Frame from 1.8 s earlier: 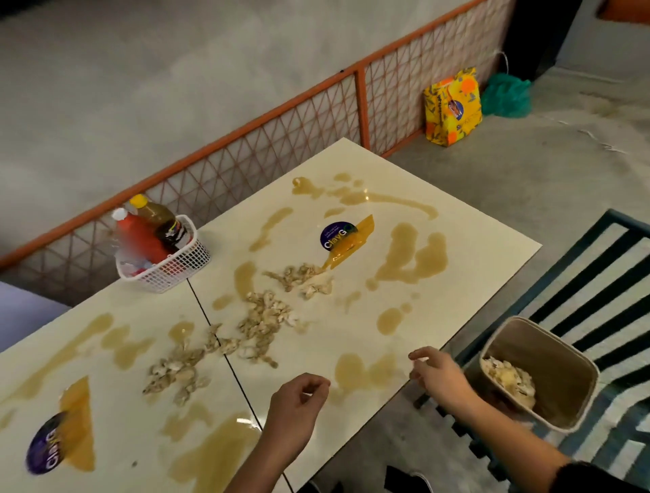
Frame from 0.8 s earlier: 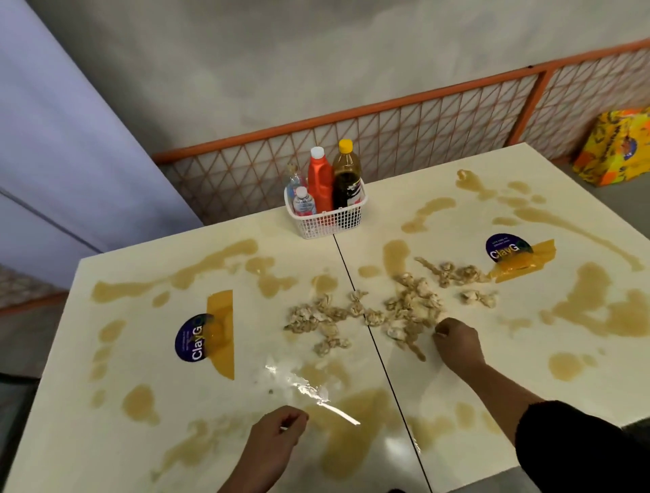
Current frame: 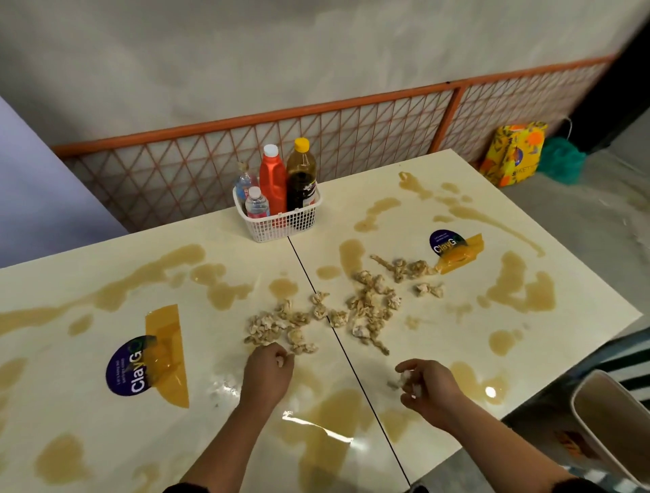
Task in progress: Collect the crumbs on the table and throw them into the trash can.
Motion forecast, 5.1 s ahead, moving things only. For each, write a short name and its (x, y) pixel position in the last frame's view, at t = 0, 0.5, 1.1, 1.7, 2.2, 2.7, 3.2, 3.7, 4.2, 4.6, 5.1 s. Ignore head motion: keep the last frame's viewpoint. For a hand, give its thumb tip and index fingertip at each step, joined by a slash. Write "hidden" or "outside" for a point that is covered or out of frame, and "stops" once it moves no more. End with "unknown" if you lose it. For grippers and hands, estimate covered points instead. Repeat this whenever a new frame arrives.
bunch of beige food scraps: (408, 384) (397, 366) (380, 347) (377, 361) (531, 402) outside outside hidden hidden hidden hidden
small clump of pale food scraps: (281, 360) (254, 416) (231, 450) (285, 412) (407, 379) (479, 409) (530, 409) outside (645, 422) (628, 433) (620, 429)
left hand: (290, 356)/(288, 363) (247, 414)/(253, 416) (224, 446)/(231, 445) (285, 405)/(302, 406) (411, 366)/(428, 373) (496, 394)/(518, 402) (552, 390)/(570, 396) outside outside outside outside
right hand: (413, 383)/(399, 375) (405, 363)/(405, 359) (381, 348)/(385, 347) (379, 370)/(393, 371) (484, 394)/(474, 384) outside outside outside outside outside (648, 424)/(624, 422)

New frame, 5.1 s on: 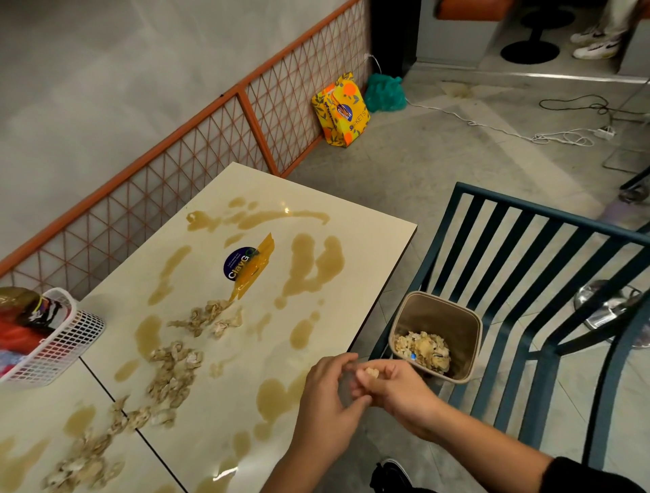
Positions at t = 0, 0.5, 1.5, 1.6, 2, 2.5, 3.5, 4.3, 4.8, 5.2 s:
handful of beige food scraps: (226, 324) (226, 324) (226, 324) (226, 324) (226, 324) (151, 387) hidden (105, 480) outside outside
left hand: (367, 397)/(359, 357) (294, 391)/(298, 386) outside outside outside outside outside outside (70, 477)/(76, 492) (77, 474)/(73, 492)
right hand: (361, 368)/(355, 372) (383, 365)/(387, 368) (230, 339)/(231, 337) (235, 336)/(237, 330) (232, 340)/(233, 324) (141, 400)/(143, 397) outside/(102, 482) outside outside outside

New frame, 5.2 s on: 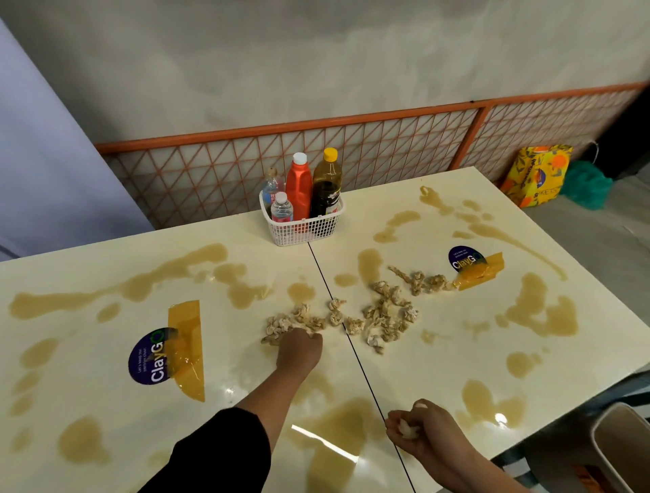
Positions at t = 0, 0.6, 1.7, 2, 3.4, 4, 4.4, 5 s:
handful of beige food scraps: (408, 427) (397, 390) outside hidden hidden hidden hidden hidden
whitish food scrap clump: (308, 331) (326, 395) (641, 488) (644, 492) hidden outside hidden hidden
left hand: (318, 338)/(314, 351) (322, 385)/(320, 382) (628, 483)/(583, 461) (619, 490)/(602, 474) outside (616, 492)/(637, 476) (567, 466)/(583, 467) (433, 453)/(445, 448)
right hand: (405, 423)/(418, 412) (391, 375)/(404, 393) outside outside/(619, 469) outside/(618, 481) outside/(646, 469) (638, 473)/(615, 471) (491, 390)/(477, 385)

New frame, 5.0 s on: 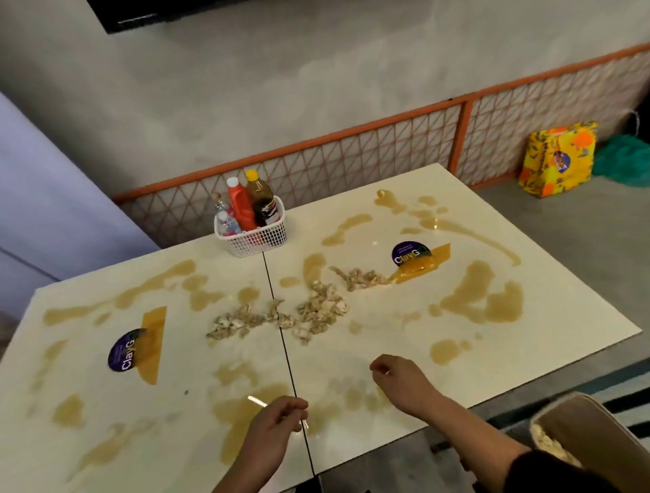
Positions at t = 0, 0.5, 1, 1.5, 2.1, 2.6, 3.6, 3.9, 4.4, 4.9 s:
pale food scrap: (340, 306) (328, 299) (313, 318) (287, 334) (251, 355) hidden hidden outside outside hidden
whitish food scrap: (222, 323) (222, 323) (222, 323) (226, 320) (182, 324) (218, 356) (417, 395) (429, 420) (464, 430) (503, 463)
left hand: (291, 418)/(301, 413) (223, 426)/(232, 418) (202, 371)/(208, 369) (221, 319)/(223, 315) (173, 316)/(179, 313) (221, 339)/(225, 345) (433, 405)/(441, 418) (440, 409)/(448, 428) (472, 421)/(485, 445) (515, 468)/(529, 468)
right hand: (372, 368)/(367, 365) (334, 317)/(334, 305) (324, 328)/(330, 328) (291, 368)/(296, 354) (276, 357)/(271, 361) (301, 324)/(305, 350) outside outside outside/(633, 489) (549, 472)/(531, 479)

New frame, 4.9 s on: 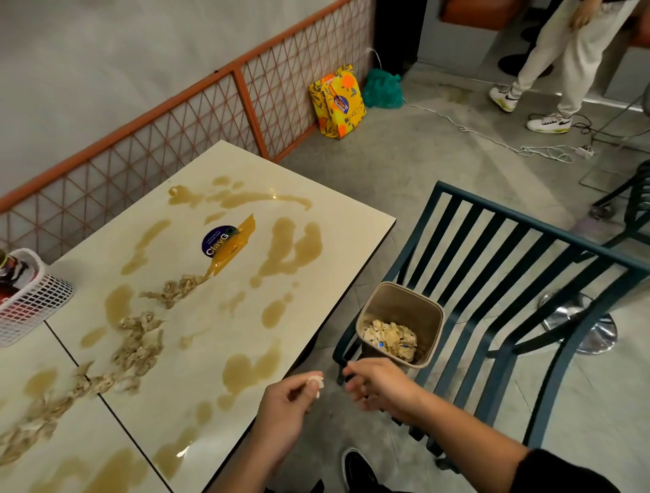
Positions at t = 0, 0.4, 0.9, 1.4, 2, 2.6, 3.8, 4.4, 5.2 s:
whitish food scrap: (317, 383) (356, 356) hidden hidden hidden hidden hidden hidden hidden
bunch of stringy food scraps: (128, 384) (128, 384) (128, 384) (128, 384) (131, 378) (132, 408) (147, 447) (264, 432) hidden
left hand: (318, 383)/(325, 377) (331, 395)/(326, 367) (206, 414)/(213, 409) (89, 437)/(97, 433) outside (20, 439)/(29, 438) (114, 442)/(113, 446) (241, 441)/(238, 450) (297, 387)/(298, 389)
right hand: (347, 367)/(343, 379) (352, 360)/(348, 359) (374, 322)/(383, 314) (191, 370)/(187, 372) (122, 407)/(123, 391) (130, 432)/(136, 436) (132, 428)/(122, 449) (273, 418)/(263, 441) (397, 315)/(415, 317)

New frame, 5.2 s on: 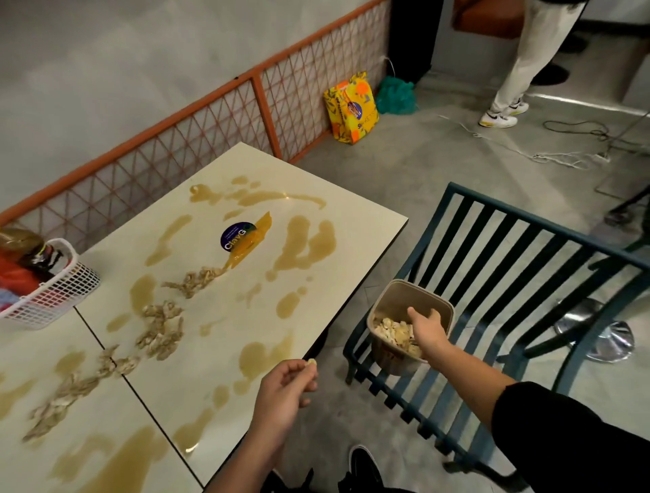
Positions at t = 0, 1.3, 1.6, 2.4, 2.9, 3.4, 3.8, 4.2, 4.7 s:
small beige food scrap: (126, 365) (126, 365) (126, 365) (123, 365) (125, 396) (137, 410) (143, 405) (169, 406) (233, 368)
left hand: (313, 368)/(313, 371) (173, 406)/(179, 403) (88, 457)/(94, 452) outside outside outside outside (84, 472)/(83, 475) (224, 370)/(213, 363)
right hand: (408, 309)/(426, 312) (273, 342)/(276, 343) (142, 386)/(146, 389) (123, 391)/(126, 373) (120, 409)/(125, 400) (133, 419)/(134, 415) (133, 414)/(132, 414) (166, 405)/(168, 417) (226, 370)/(218, 382)

